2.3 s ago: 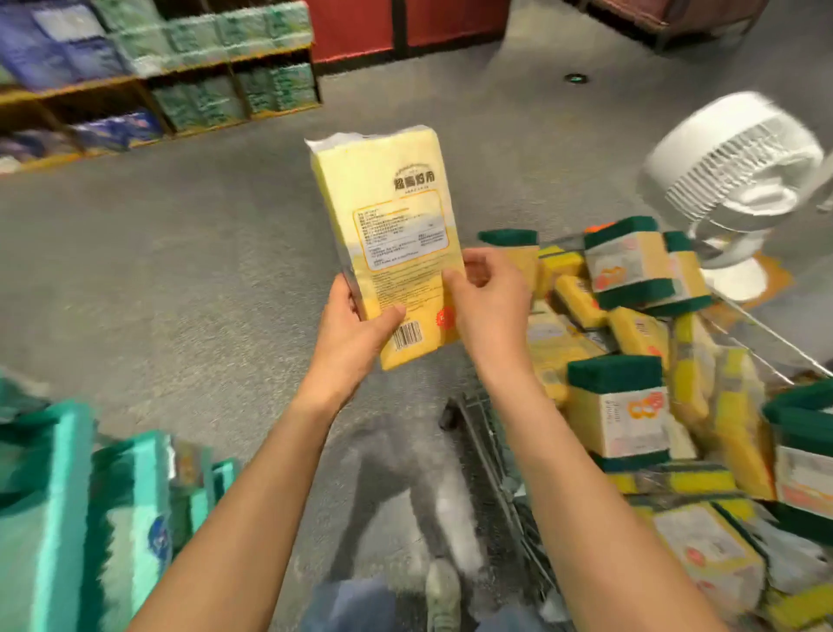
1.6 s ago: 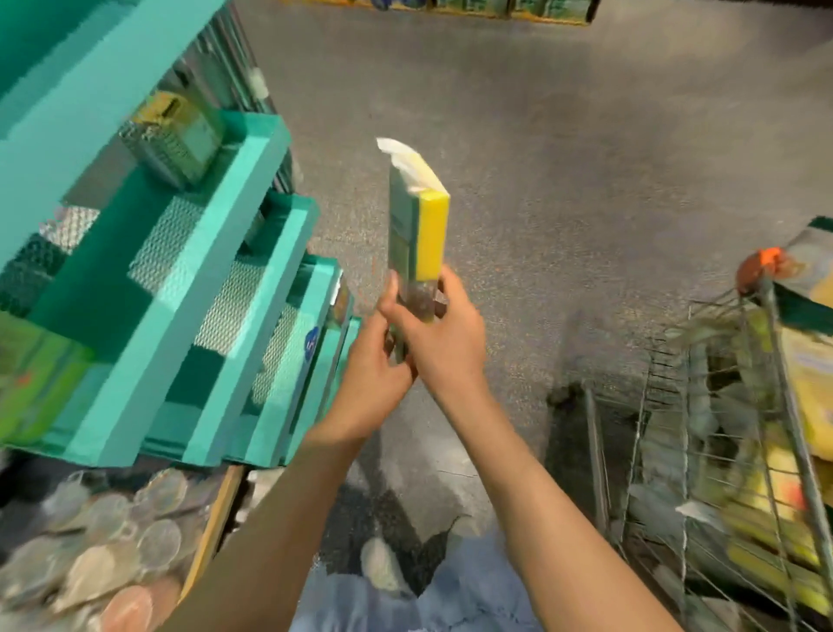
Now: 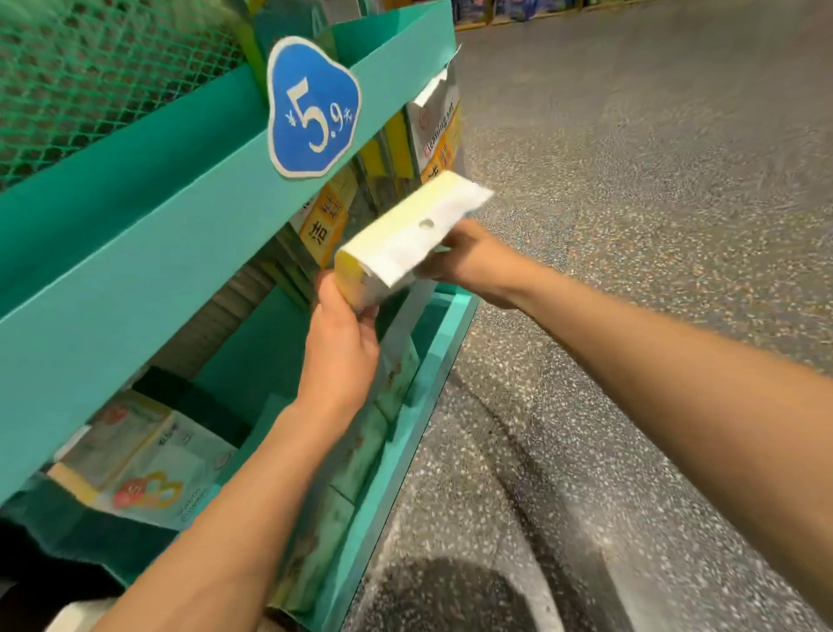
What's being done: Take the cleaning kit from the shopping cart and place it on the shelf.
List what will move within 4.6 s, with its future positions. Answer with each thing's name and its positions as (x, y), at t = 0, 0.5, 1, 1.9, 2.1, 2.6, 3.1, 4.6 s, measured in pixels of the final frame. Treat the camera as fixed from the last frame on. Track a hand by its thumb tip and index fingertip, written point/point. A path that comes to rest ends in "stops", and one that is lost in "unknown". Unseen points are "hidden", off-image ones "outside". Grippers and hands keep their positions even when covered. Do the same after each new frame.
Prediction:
cleaning set pack: (404, 248) (340, 233) (348, 218) (409, 54) stops
right hand: (425, 277)/(417, 248) (376, 234)/(381, 243) (391, 235)/(393, 242) outside unknown

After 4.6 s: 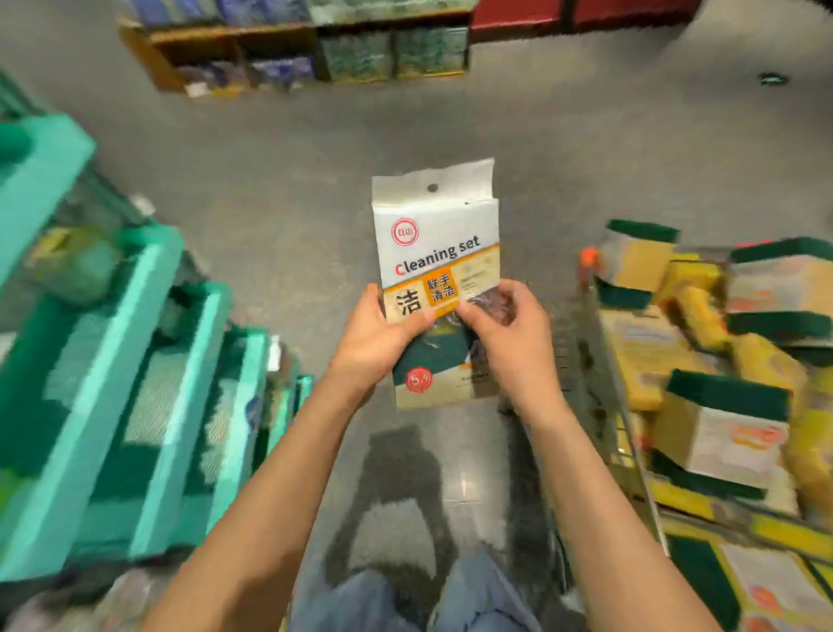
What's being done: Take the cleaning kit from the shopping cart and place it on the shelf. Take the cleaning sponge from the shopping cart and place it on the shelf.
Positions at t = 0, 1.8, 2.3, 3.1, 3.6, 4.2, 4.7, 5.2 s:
cleaning set pack: (439, 287) hidden (274, 409) (270, 396) stops

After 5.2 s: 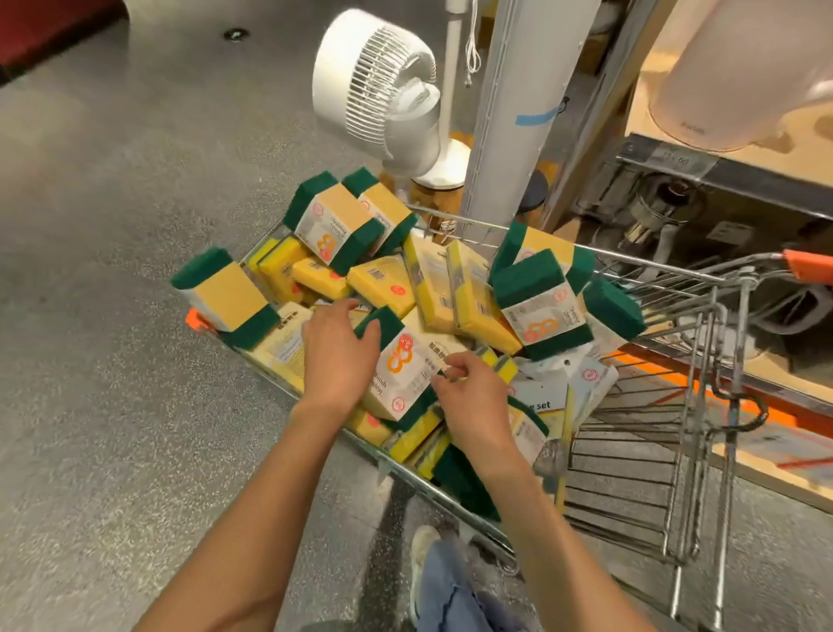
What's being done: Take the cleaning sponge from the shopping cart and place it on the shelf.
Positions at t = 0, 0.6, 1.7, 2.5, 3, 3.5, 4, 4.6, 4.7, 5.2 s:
green cleaning sponge pack: (400, 367) (365, 356) outside outside outside outside stops
left hand: (373, 316)/(353, 299) (360, 332)/(326, 310) outside outside outside outside outside outside outside outside
right hand: (433, 370)/(439, 355) (367, 340)/(378, 315) outside outside outside outside outside outside outside outside

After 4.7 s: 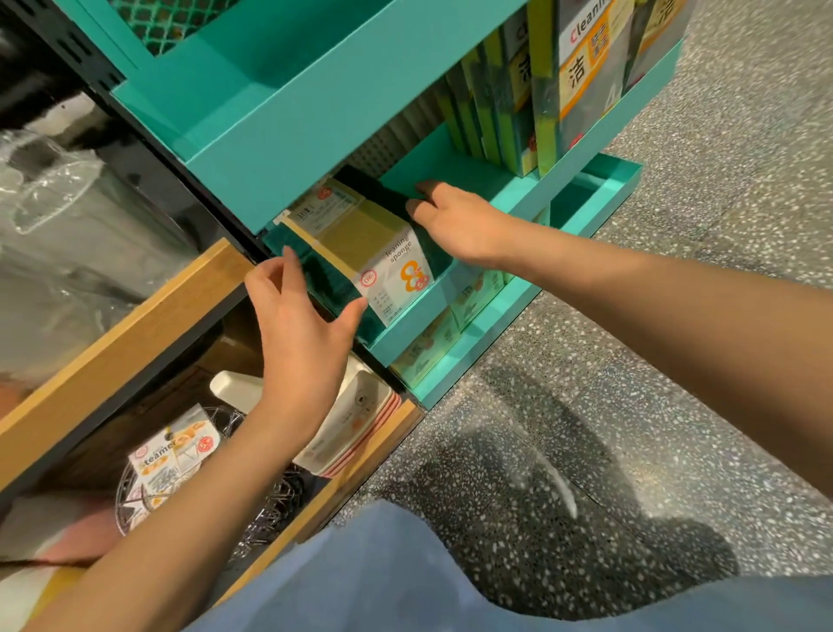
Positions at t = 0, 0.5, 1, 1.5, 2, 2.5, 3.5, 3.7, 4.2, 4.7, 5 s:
left hand: (366, 294)/(295, 242) (617, 193)/(607, 197) unknown
right hand: (410, 195)/(414, 186) (747, 128)/(727, 146) unknown

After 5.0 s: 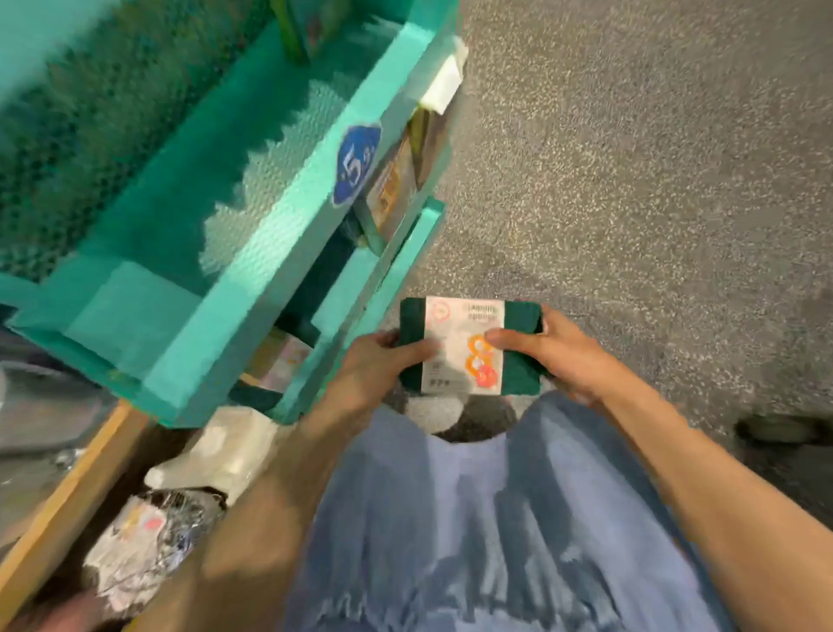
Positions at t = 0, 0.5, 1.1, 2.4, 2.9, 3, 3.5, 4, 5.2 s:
green cleaning sponge pack: (470, 347) (407, 329) (357, 284) (284, 253) (287, 266) (287, 267) (296, 266) stops
left hand: (443, 347)/(435, 341) (385, 325)/(386, 323) (344, 297)/(345, 287) unknown
right hand: (476, 339)/(483, 322) (416, 317)/(411, 300) (369, 288)/(382, 214) (315, 244)/(304, 201) unknown

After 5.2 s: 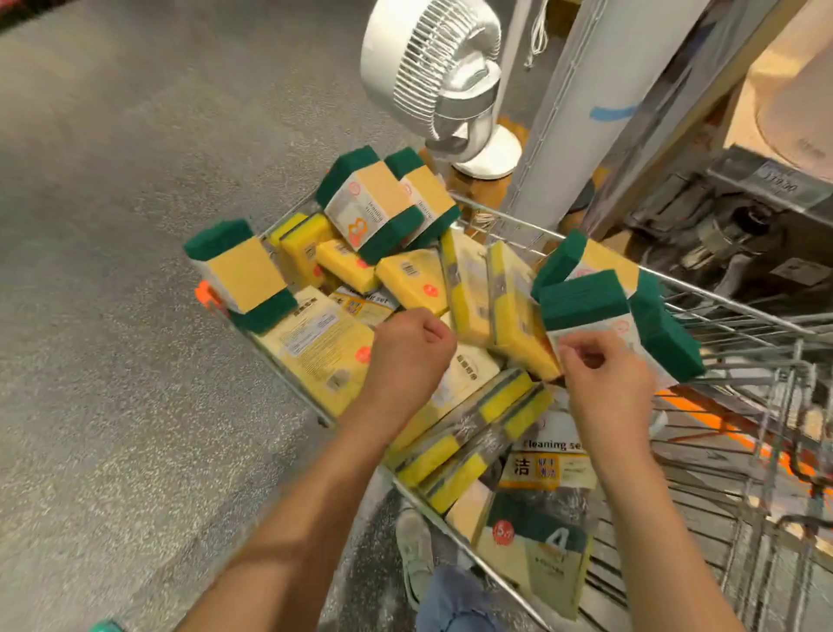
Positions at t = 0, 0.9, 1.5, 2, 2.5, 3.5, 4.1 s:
green cleaning sponge pack: (592, 323) (598, 333) (349, 398) outside outside outside outside
left hand: (447, 328)/(448, 333) (582, 311)/(574, 290) (314, 407)/(298, 374) outside outside outside outside
right hand: (563, 342)/(558, 341) (625, 357)/(629, 345) (397, 359)/(400, 345) outside outside outside outside

